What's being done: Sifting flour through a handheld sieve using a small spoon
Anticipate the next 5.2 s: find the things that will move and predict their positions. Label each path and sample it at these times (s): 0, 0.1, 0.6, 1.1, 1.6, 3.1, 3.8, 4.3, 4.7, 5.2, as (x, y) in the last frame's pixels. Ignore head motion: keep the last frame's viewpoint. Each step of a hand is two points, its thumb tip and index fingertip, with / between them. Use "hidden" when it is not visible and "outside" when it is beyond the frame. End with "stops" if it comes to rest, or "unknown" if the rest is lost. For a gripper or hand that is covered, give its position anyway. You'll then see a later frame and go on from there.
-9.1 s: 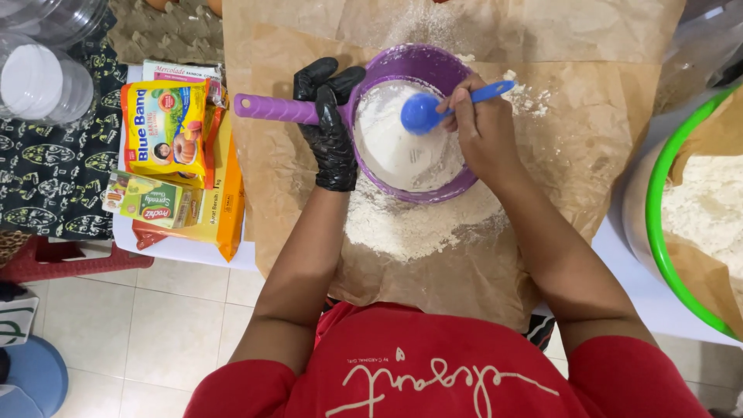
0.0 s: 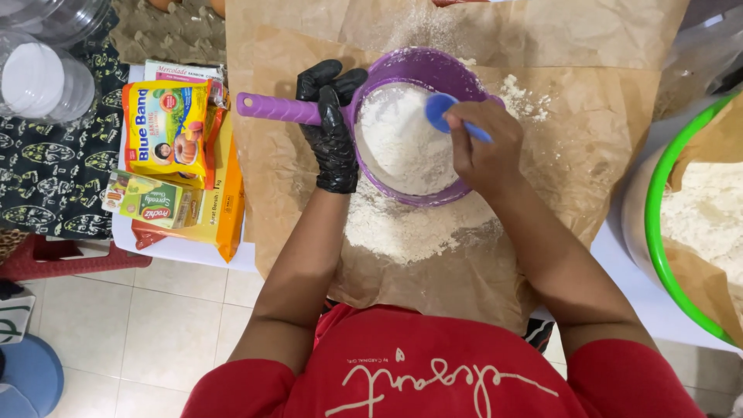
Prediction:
small blue plastic spoon: (456, 120) (453, 124) (427, 170) (437, 125) (432, 130) (411, 162) (421, 130) (409, 133) (419, 121) (417, 135)
left hand: (328, 86)/(335, 72) (328, 86)/(335, 72) (328, 85)/(333, 70) (329, 82)/(332, 66) (331, 81)/(331, 65) (331, 76)/(325, 63) (331, 74)/(321, 61) stops
right hand: (452, 117)/(447, 121) (447, 117)/(448, 119) (417, 180)/(419, 178) (435, 117)/(432, 127) (425, 124)/(420, 133) (405, 157)/(405, 163) (415, 128)/(409, 132) (399, 138)/(401, 139) (413, 124)/(411, 125) (414, 132)/(410, 138)

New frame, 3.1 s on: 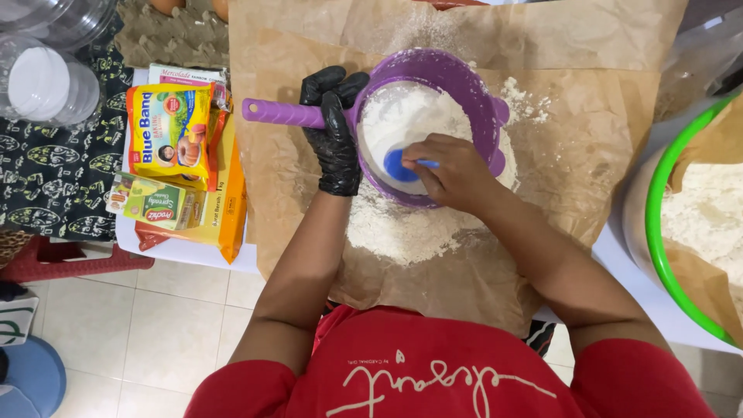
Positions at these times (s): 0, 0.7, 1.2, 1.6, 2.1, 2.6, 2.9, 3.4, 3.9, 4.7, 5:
small blue plastic spoon: (412, 164) (421, 131) (409, 135) (419, 123) (418, 137) (448, 116) (452, 112) (427, 151) (427, 145) (438, 117) (415, 137)
right hand: (406, 159)/(406, 165) (416, 130)/(409, 134) (400, 140)/(402, 141) (413, 126)/(412, 127) (414, 134)/(410, 140) (442, 116)/(442, 122) (447, 118)/(443, 119) (417, 146)/(417, 151) (419, 150)/(410, 146) (437, 110)/(429, 110) (413, 129)/(412, 127)

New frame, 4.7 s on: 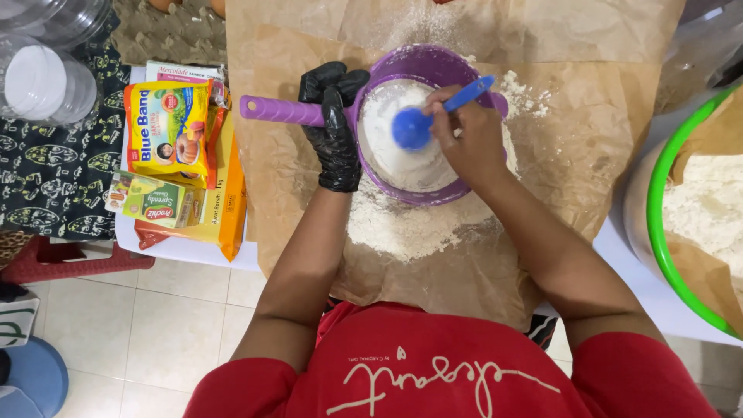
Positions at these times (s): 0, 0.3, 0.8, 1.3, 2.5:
small blue plastic spoon: (439, 111) (416, 132) (420, 138) (430, 139) (450, 107)
right hand: (438, 104)/(430, 105) (414, 124)/(413, 122) (412, 133)/(413, 133) (424, 131)/(419, 135) (447, 108)/(444, 109)

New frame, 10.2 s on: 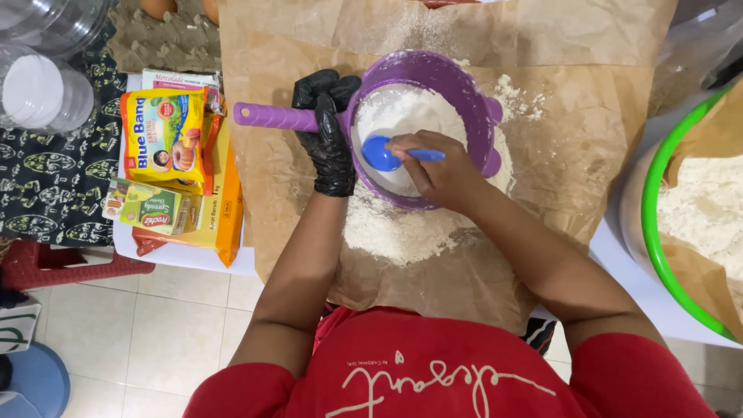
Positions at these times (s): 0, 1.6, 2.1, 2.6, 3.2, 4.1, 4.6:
small blue plastic spoon: (401, 153) (429, 151) (427, 156) (431, 122) (429, 132) (442, 96) (419, 117)
right hand: (401, 146)/(397, 147) (416, 148)/(413, 155) (415, 153)/(408, 160) (425, 113)/(420, 122) (412, 131)/(407, 138) (439, 100)/(429, 87) (420, 118)/(405, 111)

